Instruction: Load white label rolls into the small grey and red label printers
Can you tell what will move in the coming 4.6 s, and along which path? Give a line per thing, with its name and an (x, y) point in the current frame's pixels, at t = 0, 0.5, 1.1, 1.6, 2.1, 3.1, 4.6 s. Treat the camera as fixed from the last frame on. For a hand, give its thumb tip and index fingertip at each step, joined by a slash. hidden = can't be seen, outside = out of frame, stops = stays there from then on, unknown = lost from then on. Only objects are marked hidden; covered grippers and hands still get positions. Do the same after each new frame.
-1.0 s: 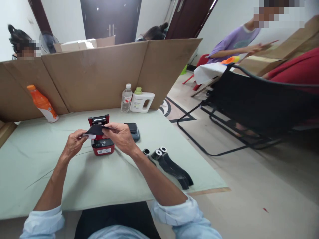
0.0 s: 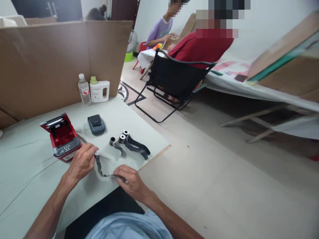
white label roll with long black strip: (97, 155) (103, 144) (107, 142) (111, 136) (131, 124) (130, 134) (129, 135)
left hand: (92, 155)/(100, 153) (101, 146)/(106, 141) (105, 145)/(110, 139) (114, 136)/(118, 135) (131, 125)/(136, 123) (129, 134)/(133, 130) (119, 138)/(122, 136)
right hand: (118, 176)/(113, 179) (128, 168)/(124, 171) (134, 165)/(129, 164) (145, 159)/(140, 158) (159, 145)/(155, 147) (144, 152)/(144, 143) (149, 152)/(147, 147)

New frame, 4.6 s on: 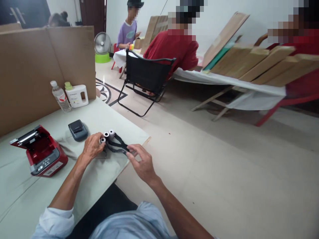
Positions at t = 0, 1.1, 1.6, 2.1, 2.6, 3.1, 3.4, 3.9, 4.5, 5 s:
red and black label printer: (46, 156) (46, 156) (46, 156) (46, 156) (46, 156) (46, 156) (46, 156) (41, 158) (44, 165) (45, 163)
white label roll with black strip: (103, 141) (46, 159) (44, 159) (44, 159) (47, 161) (48, 163) (47, 166) (44, 162) (46, 168) (47, 169)
left hand: (102, 143)/(104, 140) (37, 164)/(40, 156) (35, 164)/(39, 157) (35, 165)/(42, 158) (37, 165)/(42, 160) (38, 164)/(47, 161) (15, 157)/(15, 150) (18, 150)/(14, 144) (27, 169)/(27, 162) (35, 181)/(33, 168)
right hand: (127, 152)/(126, 147) (69, 165)/(56, 171) (60, 166)/(44, 171) (58, 162)/(43, 167) (55, 161)/(43, 165) (54, 166)/(42, 171) (51, 172)/(43, 173) (48, 171)/(44, 168) (53, 176)/(44, 177) (51, 180)/(44, 176)

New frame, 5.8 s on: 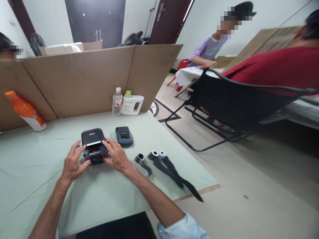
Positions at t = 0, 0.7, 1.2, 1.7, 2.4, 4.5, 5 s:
red and black label printer: (94, 145) (95, 146) (94, 147) (94, 148) (94, 148) (85, 152) (84, 150)
left hand: (88, 158)/(87, 146) (92, 160)/(84, 143) (95, 162)/(81, 143) (96, 162)/(81, 143) (94, 162)/(86, 146) (88, 167)/(79, 150) (87, 165)/(75, 148)
right hand: (104, 157)/(101, 141) (98, 163)/(105, 140) stops

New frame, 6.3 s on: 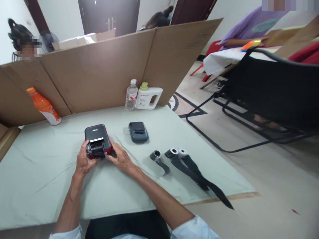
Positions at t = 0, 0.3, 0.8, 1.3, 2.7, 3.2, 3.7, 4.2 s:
red and black label printer: (98, 141) (97, 141) (87, 140) (82, 140) stops
small grey label printer: (139, 132) (139, 132) (139, 132) (139, 132) (140, 126) (141, 126) (125, 129) (123, 135)
left hand: (99, 156)/(89, 140) (99, 155)/(87, 139) (89, 154)/(75, 139) (83, 153)/(71, 139) (134, 136)/(131, 115) (137, 138)/(136, 114) (122, 141)/(120, 119) (120, 146)/(116, 124)
right hand: (105, 155)/(106, 139) (105, 155)/(107, 139) (93, 155)/(95, 138) (93, 156)/(93, 142) (105, 154)/(106, 152) (105, 154)/(105, 150) (105, 157)/(107, 154) (130, 164)/(127, 162)

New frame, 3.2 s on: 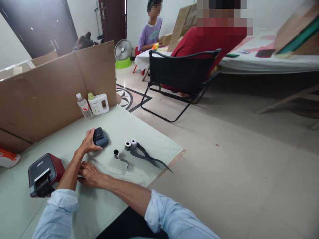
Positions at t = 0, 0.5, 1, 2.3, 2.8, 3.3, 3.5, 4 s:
small grey label printer: (100, 137) (85, 147) (86, 153) (85, 158) stops
left hand: (102, 149)/(95, 127) (89, 158)/(80, 138) (89, 164)/(79, 144) (85, 162)/(74, 150) (91, 169)/(78, 150) (91, 168)/(79, 151) (91, 168)/(78, 152) (89, 170)/(79, 156)
right hand: (77, 179)/(76, 175) (77, 183)/(79, 179) (93, 182)/(91, 181) (96, 172)/(92, 157) (97, 171)/(93, 158) (99, 170)/(93, 161) (99, 169)/(95, 159) (96, 168)/(93, 157)

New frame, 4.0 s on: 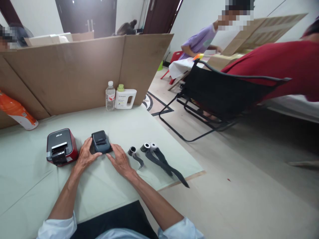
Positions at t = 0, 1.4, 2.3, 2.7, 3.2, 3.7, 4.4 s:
left hand: (101, 153)/(94, 137) (93, 145)/(95, 142) (92, 142)/(94, 138) stops

